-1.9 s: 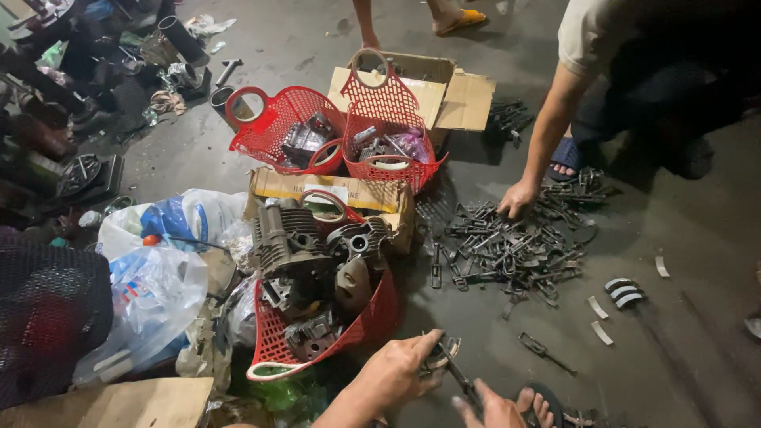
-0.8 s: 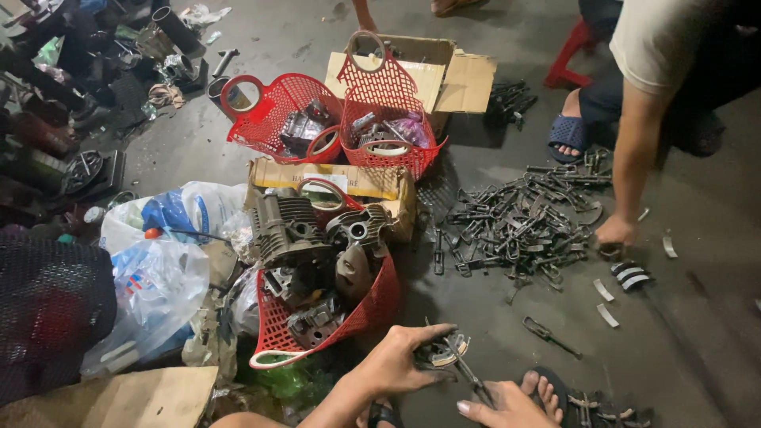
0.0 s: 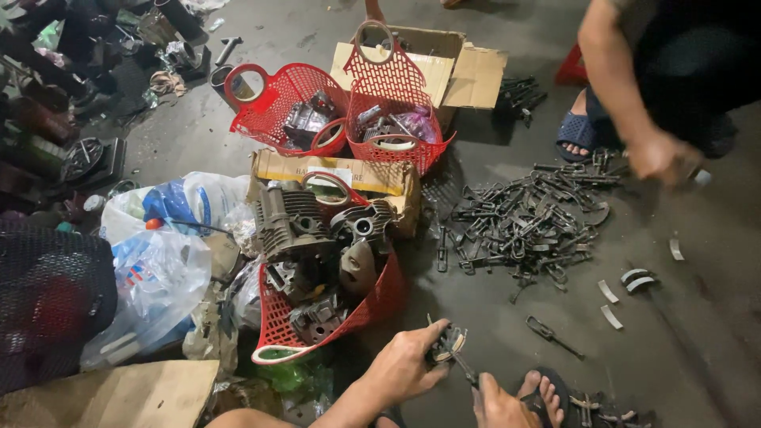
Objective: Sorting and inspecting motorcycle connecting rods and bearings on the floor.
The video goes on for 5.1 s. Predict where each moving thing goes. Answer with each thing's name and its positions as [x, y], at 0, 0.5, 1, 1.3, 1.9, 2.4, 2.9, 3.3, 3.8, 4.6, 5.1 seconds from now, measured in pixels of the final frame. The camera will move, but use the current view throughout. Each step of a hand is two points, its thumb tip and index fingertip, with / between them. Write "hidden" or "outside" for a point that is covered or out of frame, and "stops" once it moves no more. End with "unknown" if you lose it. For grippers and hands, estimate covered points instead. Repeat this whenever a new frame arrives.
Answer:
clutch shoe with bolt clamp attached: [447, 345] [452, 352] [455, 361] [456, 359] [438, 331] [436, 335] [449, 353] [450, 356] [447, 355] [414, 322] [403, 300]
steel loop clamp with bolt: [552, 336] [552, 336] [552, 336] [552, 336] [552, 336] [552, 336] [552, 336] [552, 336] [552, 336] [529, 305] [516, 286]
left hand: [442, 371]/[446, 317] [450, 380]/[459, 330] [453, 385]/[461, 335] [454, 380]/[465, 337] [436, 353]/[442, 309] [435, 353]/[441, 310] [443, 375]/[454, 332] [443, 381]/[458, 337] [444, 371]/[454, 335] [420, 331]/[416, 314] [412, 310]/[409, 299]
right hand: [481, 397]/[492, 376] [469, 364]/[470, 353] [465, 364]/[464, 357] [465, 365]/[465, 359] [477, 381]/[486, 373] [486, 409]/[480, 405] [453, 409]/[467, 403] [459, 424]/[476, 415] [449, 414]/[460, 404] [521, 342]/[530, 333] [522, 266]/[502, 271]

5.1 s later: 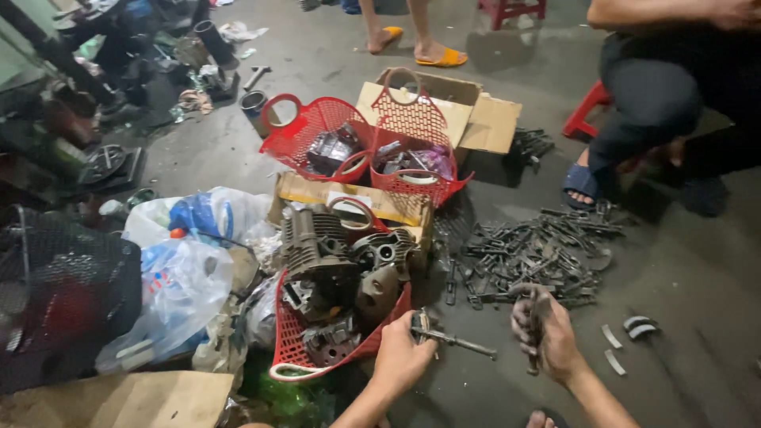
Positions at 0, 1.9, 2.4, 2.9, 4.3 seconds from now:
clutch shoe with bolt clamp attached: [423, 329] [431, 356] [435, 363] [438, 365] [455, 350]
steel loop clamp with bolt: [533, 323] hidden hidden hidden [521, 401]
left hand: [432, 339]/[428, 329] [437, 367]/[429, 341] [439, 368]/[434, 349] [440, 374]/[440, 347] [465, 375]/[445, 303]

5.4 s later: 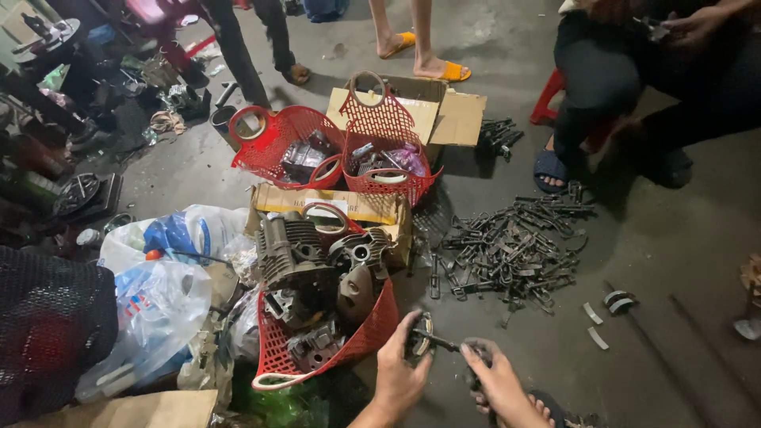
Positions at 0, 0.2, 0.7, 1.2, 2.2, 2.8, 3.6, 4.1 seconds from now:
clutch shoe with bolt clamp attached: [421, 336] [417, 331] [436, 332] hidden hidden hidden hidden hidden
steel loop clamp with bolt: [480, 369] [483, 379] [494, 331] [564, 328] [653, 323] [656, 342] [533, 363] [531, 365]
steel loop clamp with bolt: hidden hidden hidden hidden [421, 310] [485, 334] [477, 328] [494, 325]
clutch shoe with white-coated face: [622, 304] [622, 304] [622, 304] [622, 304] [622, 304] [621, 309] [517, 330] [517, 331]
left hand: [429, 353]/[417, 309] [427, 345]/[413, 306] [439, 356]/[418, 306] [441, 401]/[445, 381] [430, 311]/[419, 305] [477, 328]/[475, 327] [484, 328]/[482, 329] [492, 321]/[487, 314]
right hand: [468, 349]/[468, 349] [478, 346]/[472, 348] [477, 339]/[484, 346] outside [644, 324]/[653, 310] [636, 343]/[650, 337] [527, 365]/[529, 350] [523, 365]/[525, 351]

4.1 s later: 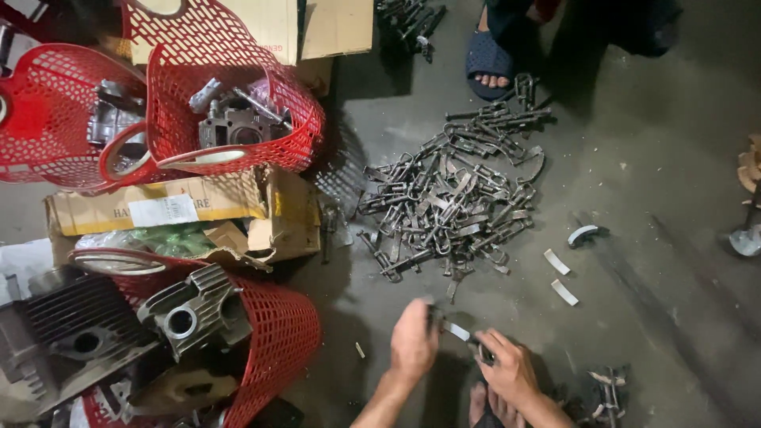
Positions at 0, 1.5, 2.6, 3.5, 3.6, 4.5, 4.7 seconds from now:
steel loop clamp with bolt: [485, 352] [503, 358] [488, 322] [468, 327] [472, 338] [481, 351] [482, 342]
steel loop clamp with bolt: [432, 317] [378, 298] [402, 323] [426, 340] [429, 341] [418, 338] [409, 332]
steel loop clamp with bolt: hidden [408, 311] [425, 308] [452, 346] [452, 349] [447, 340] [453, 336]
clutch shoe with white-coated face: [458, 332] [471, 332] [486, 302] stops
left hand: [429, 312]/[421, 304] [385, 295]/[382, 283] [391, 310]/[395, 308] [424, 324]/[424, 327] [424, 324]/[426, 326] [411, 317]/[411, 321] [402, 311]/[404, 313]
right hand: [475, 352]/[477, 335] [488, 350]/[493, 344] [474, 316]/[478, 317] [456, 326]/[458, 328] [458, 331]/[458, 330] [472, 324]/[470, 325] [472, 319]/[469, 313]

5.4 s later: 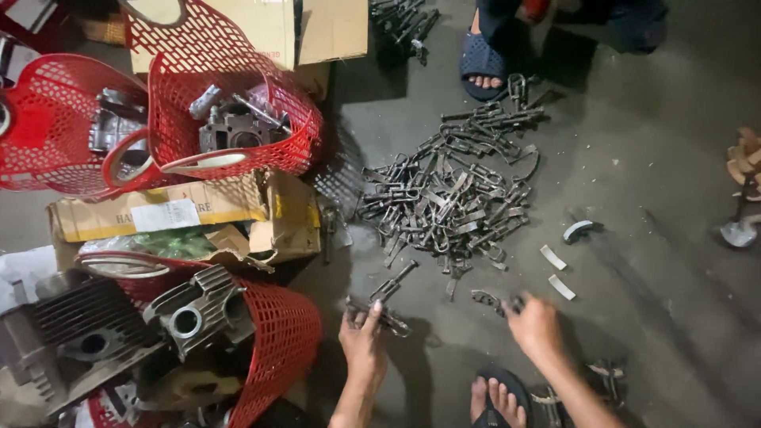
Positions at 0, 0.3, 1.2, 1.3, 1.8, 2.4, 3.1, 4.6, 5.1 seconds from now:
steel loop clamp with bolt: [516, 306] [509, 310] [457, 341] [454, 341] [457, 351] [480, 341] [459, 340] [478, 365] [466, 360]
steel loop clamp with bolt: [380, 316] [407, 314] [400, 314] [398, 315] [380, 315] [388, 315] [402, 315] stops
clutch shoe with white-coated face: [487, 300] [489, 297] [434, 327] [432, 326] [434, 337] [453, 323] [437, 322] [433, 322] [428, 322]
curved friction lining strip: [561, 288] [561, 288] [561, 288] [561, 288] [561, 288] [561, 288] [561, 288] [440, 332] [434, 325]
left hand: [375, 306]/[368, 301] [389, 308]/[390, 302] [403, 313]/[407, 308] [405, 316]/[407, 312] [386, 308]/[379, 303] [402, 287]/[394, 267] [411, 313]/[407, 310] [414, 318]/[407, 311] [413, 319]/[405, 312]
right hand: [505, 300]/[517, 297] [499, 313]/[515, 310] [451, 341]/[451, 326] [450, 344]/[448, 325] [455, 358]/[451, 340] [468, 340]/[473, 332] [453, 339]/[455, 323] [455, 336]/[457, 340] [449, 325]/[450, 334]

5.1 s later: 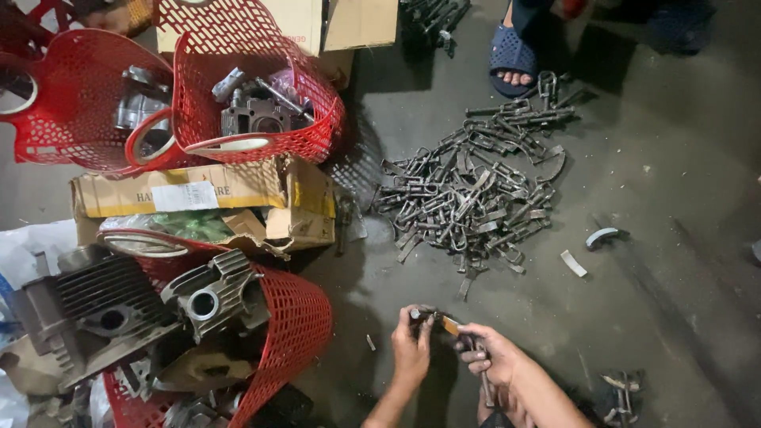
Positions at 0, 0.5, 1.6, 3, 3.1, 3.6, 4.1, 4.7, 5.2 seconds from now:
steel loop clamp with bolt: [480, 364] [479, 301] hidden [484, 335] [484, 334] [469, 327] [470, 336] [472, 350] [444, 395]
steel loop clamp with bolt: [422, 316] [425, 317] [434, 313] [433, 311] [433, 312] [440, 314] [444, 316] [440, 310] [391, 371]
clutch shoe with white-coated face: [446, 322] [451, 323] [454, 323] [459, 323] [459, 323] [454, 323] [439, 321] [452, 322] [406, 366]
curved steel backing strip: hidden hidden [418, 247] [464, 320] [464, 319] hidden hidden hidden hidden
left hand: [429, 319]/[422, 311] [433, 319]/[426, 312] [438, 318]/[434, 306] [440, 314]/[431, 303] [440, 316]/[432, 304] [441, 318]/[437, 305] [456, 326]/[419, 295] [452, 312]/[441, 295] [386, 379]/[384, 349]
right hand: [464, 328]/[465, 337] [469, 305]/[479, 297] [429, 256]/[427, 244] [483, 340]/[486, 321] [482, 340]/[484, 321] [463, 331]/[465, 310] [444, 323]/[443, 309] [460, 341]/[466, 325] [425, 372]/[440, 367]

